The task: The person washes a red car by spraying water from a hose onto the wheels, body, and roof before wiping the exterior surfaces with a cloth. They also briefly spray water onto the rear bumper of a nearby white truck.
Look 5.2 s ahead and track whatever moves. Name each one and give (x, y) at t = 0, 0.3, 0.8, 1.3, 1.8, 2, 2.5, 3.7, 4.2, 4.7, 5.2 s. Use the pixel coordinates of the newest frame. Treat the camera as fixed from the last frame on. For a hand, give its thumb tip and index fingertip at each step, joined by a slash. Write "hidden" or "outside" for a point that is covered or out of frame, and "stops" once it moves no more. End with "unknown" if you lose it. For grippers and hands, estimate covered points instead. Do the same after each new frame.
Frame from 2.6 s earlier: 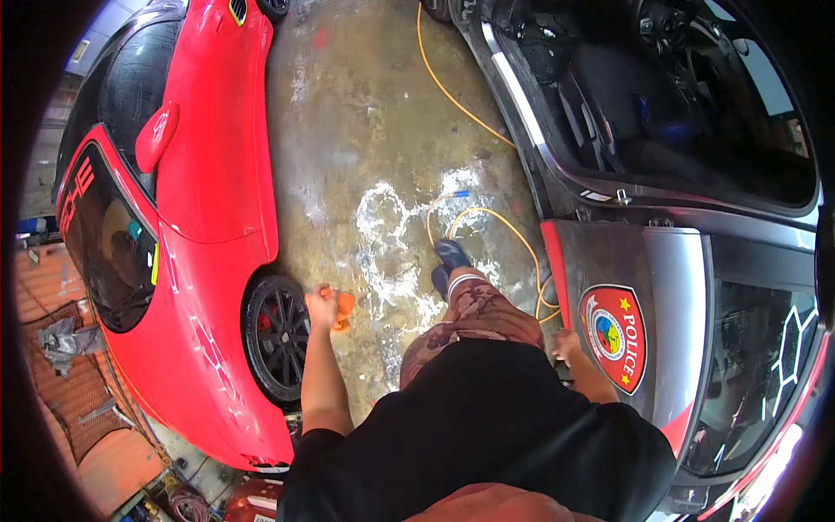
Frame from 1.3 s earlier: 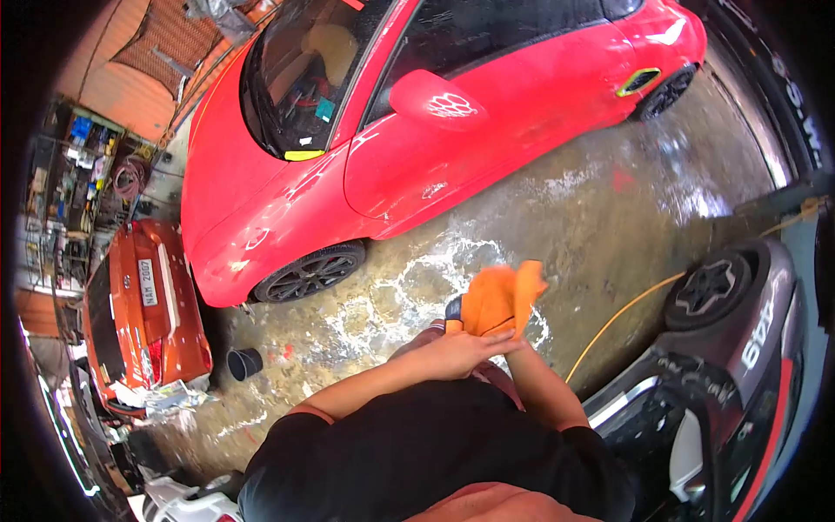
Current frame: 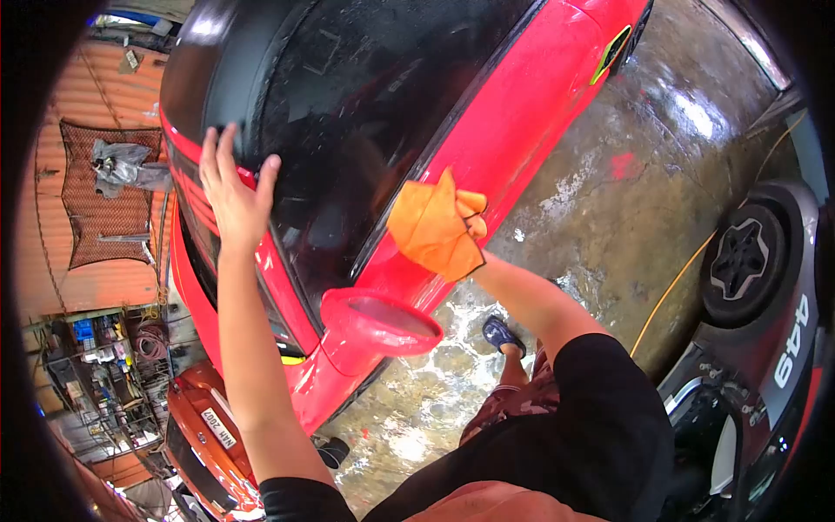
orange microfiber cloth: (437, 227) (532, 70) (592, 33) (492, 196) (569, 33) (585, 10) (603, 2) outside (588, 4) outside outside
left hand: (271, 156)/(230, 123) (279, 105)/(222, 76) (274, 104)/(225, 90) (254, 111)/(219, 102) (254, 106)/(215, 107) (250, 103)/(211, 110) outside outside outside outside outside
right hand: (415, 219)/(416, 210) (510, 61)/(513, 54) (566, 13)/(570, 9) (478, 169)/(475, 166) (563, 26)/(554, 23) outside outside outside outside outside outside

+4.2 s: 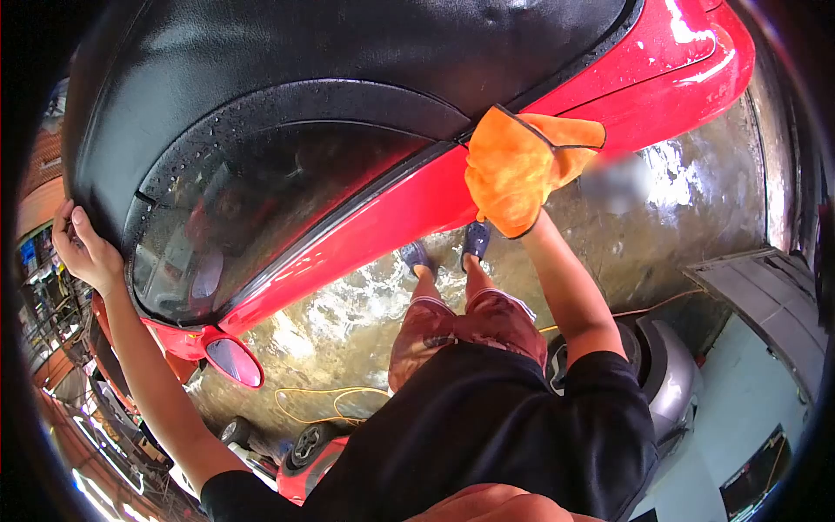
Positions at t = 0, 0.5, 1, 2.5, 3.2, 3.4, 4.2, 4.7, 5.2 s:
orange microfiber cloth: (522, 166) (582, 150) (581, 119) (701, 62) (736, 47) (739, 59) (673, 108) outside (700, 15)
right hand: (505, 150)/(500, 131) (584, 121)/(577, 101) (585, 83)/(580, 67) (724, 42)/(707, 24) unknown

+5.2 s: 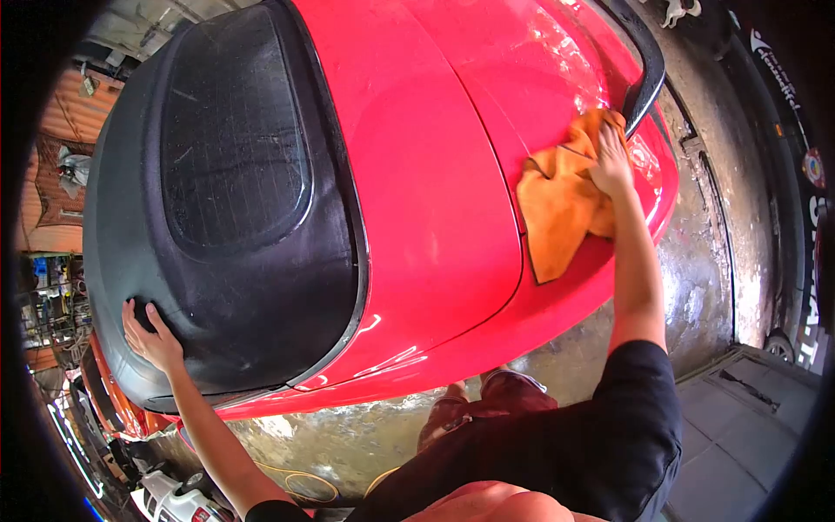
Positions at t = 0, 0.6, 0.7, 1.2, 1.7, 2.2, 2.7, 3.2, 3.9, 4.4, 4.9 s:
orange microfiber cloth: (569, 193) (471, 152) (419, 201) (602, 180) (597, 282) (653, 164) (678, 209) (653, 152) (647, 209) (610, 281) (416, 374)
left hand: (148, 305)/(129, 299) (150, 304)/(130, 298) (155, 308)/(135, 304) (383, 474)/(358, 474) (489, 483)/(484, 481) (605, 460)/(598, 462) (658, 235)/(650, 225) (668, 185)/(653, 172) (720, 248)/(718, 240) (630, 251)/(595, 283) (394, 365)/(384, 396)
right hand: (583, 155)/(589, 117) (439, 133)/(443, 103) (384, 227)/(367, 185) (594, 160)/(602, 131) (587, 296)/(574, 263) (663, 143)/(660, 134) (676, 195)/(674, 176) (656, 134)/(643, 126) (665, 216)/(655, 199) (602, 223)/(589, 218) (480, 355)/(448, 360)

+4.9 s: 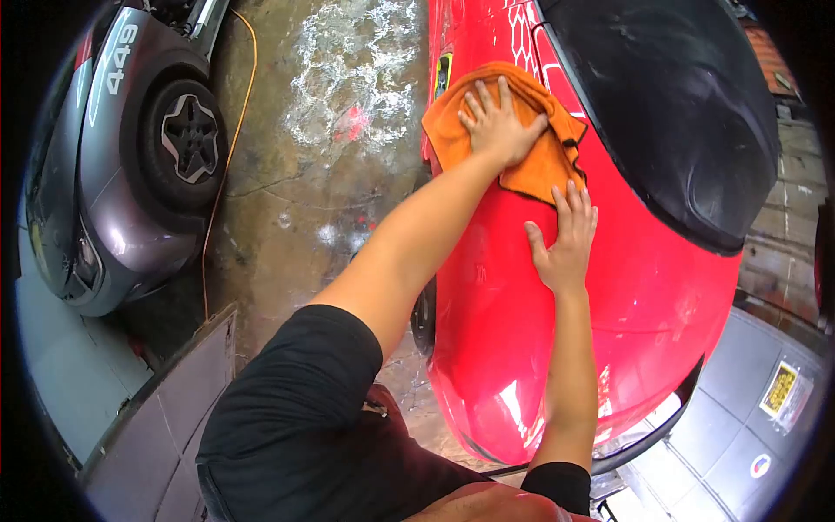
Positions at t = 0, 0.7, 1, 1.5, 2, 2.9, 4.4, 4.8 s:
orange microfiber cloth: (506, 130) (489, 87) (436, 328) (439, 177) (436, 164) (447, 309) (433, 179) (421, 146)
left hand: (546, 120)/(496, 78) (504, 122)/(485, 85) (454, 359)/(447, 331) (446, 168)/(432, 154) (432, 148)/(428, 142) (463, 314)/(471, 303) (421, 164)/(416, 154) (409, 145)/(413, 136)
right hand: (533, 226)/(563, 191) (532, 203)/(562, 172) (531, 200)/(557, 175) (525, 200)/(551, 176) (522, 200)/(550, 176) (534, 199)/(560, 170) (531, 198)/(556, 178) (511, 62)/(528, 38)

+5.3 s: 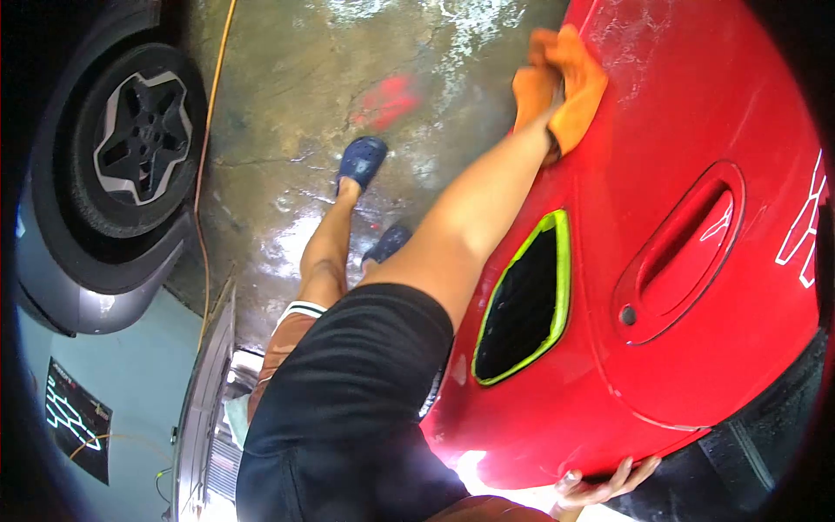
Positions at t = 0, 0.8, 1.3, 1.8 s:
orange microfiber cloth: (564, 91) (501, 222) (592, 250) (732, 166)
left hand: (565, 127)/(561, 108) (551, 223)/(551, 191) (617, 286)/(616, 243) (783, 178)/(771, 110)
right hand: (578, 474)/(634, 457) (571, 472)/(631, 461) (576, 472)/(631, 464) (581, 455)/(625, 447)

